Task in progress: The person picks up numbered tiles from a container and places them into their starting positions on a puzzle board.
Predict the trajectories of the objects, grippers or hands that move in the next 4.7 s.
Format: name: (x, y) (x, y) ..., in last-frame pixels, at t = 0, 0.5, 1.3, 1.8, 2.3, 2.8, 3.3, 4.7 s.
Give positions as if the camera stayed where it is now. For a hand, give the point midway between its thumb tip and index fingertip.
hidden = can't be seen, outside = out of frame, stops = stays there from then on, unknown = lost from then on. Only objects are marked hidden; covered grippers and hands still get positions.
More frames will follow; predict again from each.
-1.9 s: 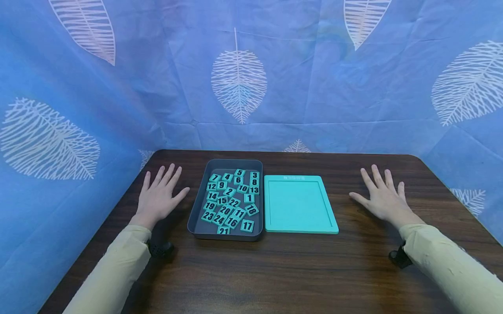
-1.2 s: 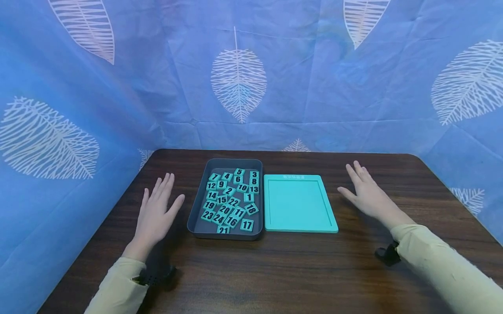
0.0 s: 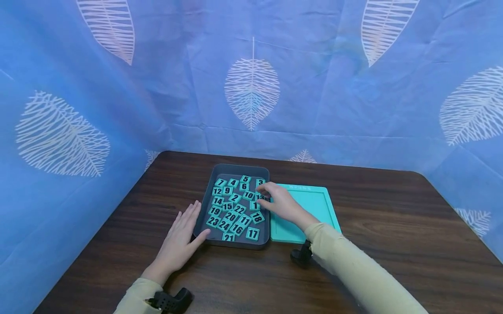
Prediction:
teal number 1 tile: (255, 206) (254, 205) (255, 205) (254, 200) (276, 185) (285, 189) (281, 191) (278, 192)
right hand: (262, 196) (255, 203) (254, 205) (254, 201) (277, 186) (287, 189) (284, 192) (275, 181)

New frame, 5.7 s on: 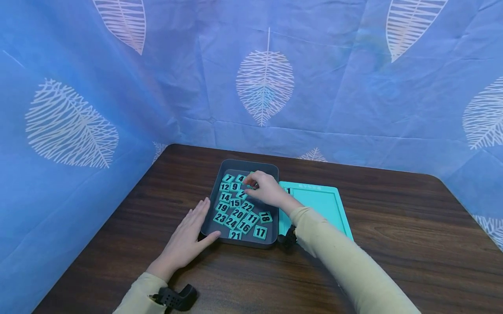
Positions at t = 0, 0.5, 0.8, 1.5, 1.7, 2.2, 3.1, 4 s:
teal number 2 tile: (242, 194) (242, 194) (243, 194) (243, 195) (243, 195) (244, 195) (253, 184) (298, 187)
right hand: (249, 188) (248, 193) (247, 194) (247, 196) (248, 196) (248, 195) (258, 184) (302, 188)

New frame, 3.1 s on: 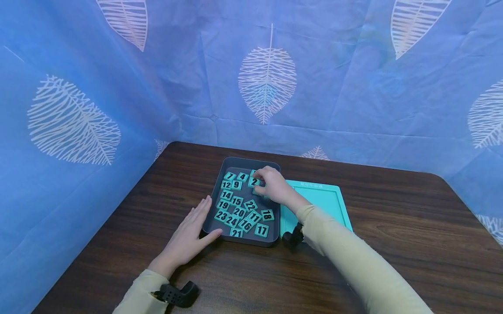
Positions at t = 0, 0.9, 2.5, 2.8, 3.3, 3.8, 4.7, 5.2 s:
teal number 2 tile: (255, 182) (300, 185) (300, 190) stops
right hand: (259, 183) (304, 186) (304, 188) (297, 178) (277, 175) (272, 174) stops

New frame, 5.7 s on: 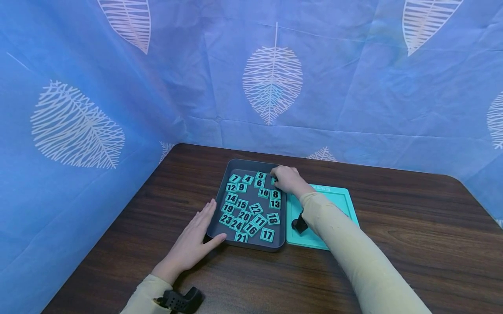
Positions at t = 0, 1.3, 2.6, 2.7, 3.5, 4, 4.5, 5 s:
teal number 3 tile: (275, 180) (304, 182) (319, 193) stops
right hand: (277, 179) (305, 182) (321, 194) (321, 193) (309, 183) (282, 171) (258, 168) (252, 173)

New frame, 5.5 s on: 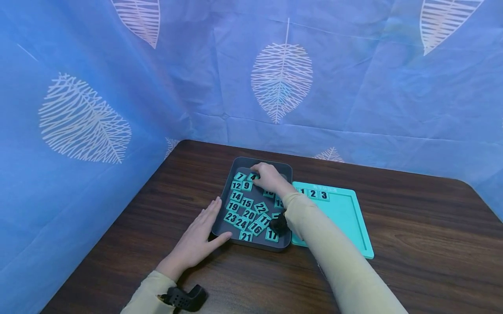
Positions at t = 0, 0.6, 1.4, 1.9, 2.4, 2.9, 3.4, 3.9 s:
teal number 4 tile: (253, 176) (254, 177) (268, 171) (296, 178) (320, 187) (334, 193) stops
right hand: (257, 175) (258, 176) (271, 171) (301, 177) (324, 186) (337, 194) (341, 197) (341, 197)

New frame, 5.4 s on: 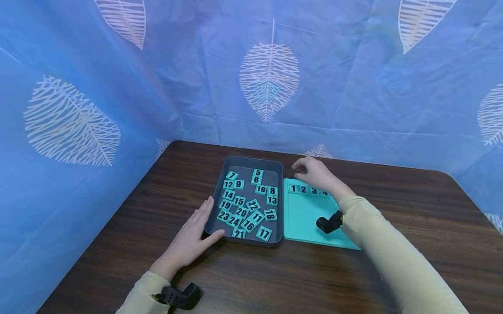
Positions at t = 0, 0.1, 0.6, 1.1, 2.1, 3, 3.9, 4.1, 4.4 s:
teal number 5 tile: (258, 173) (258, 173) (258, 173) (258, 173) (257, 172) (258, 167) (306, 176) (317, 181) (330, 185)
right hand: (300, 172) (294, 170) (270, 166) (261, 162) (261, 171) (263, 167) (310, 176) (321, 181) (333, 186)

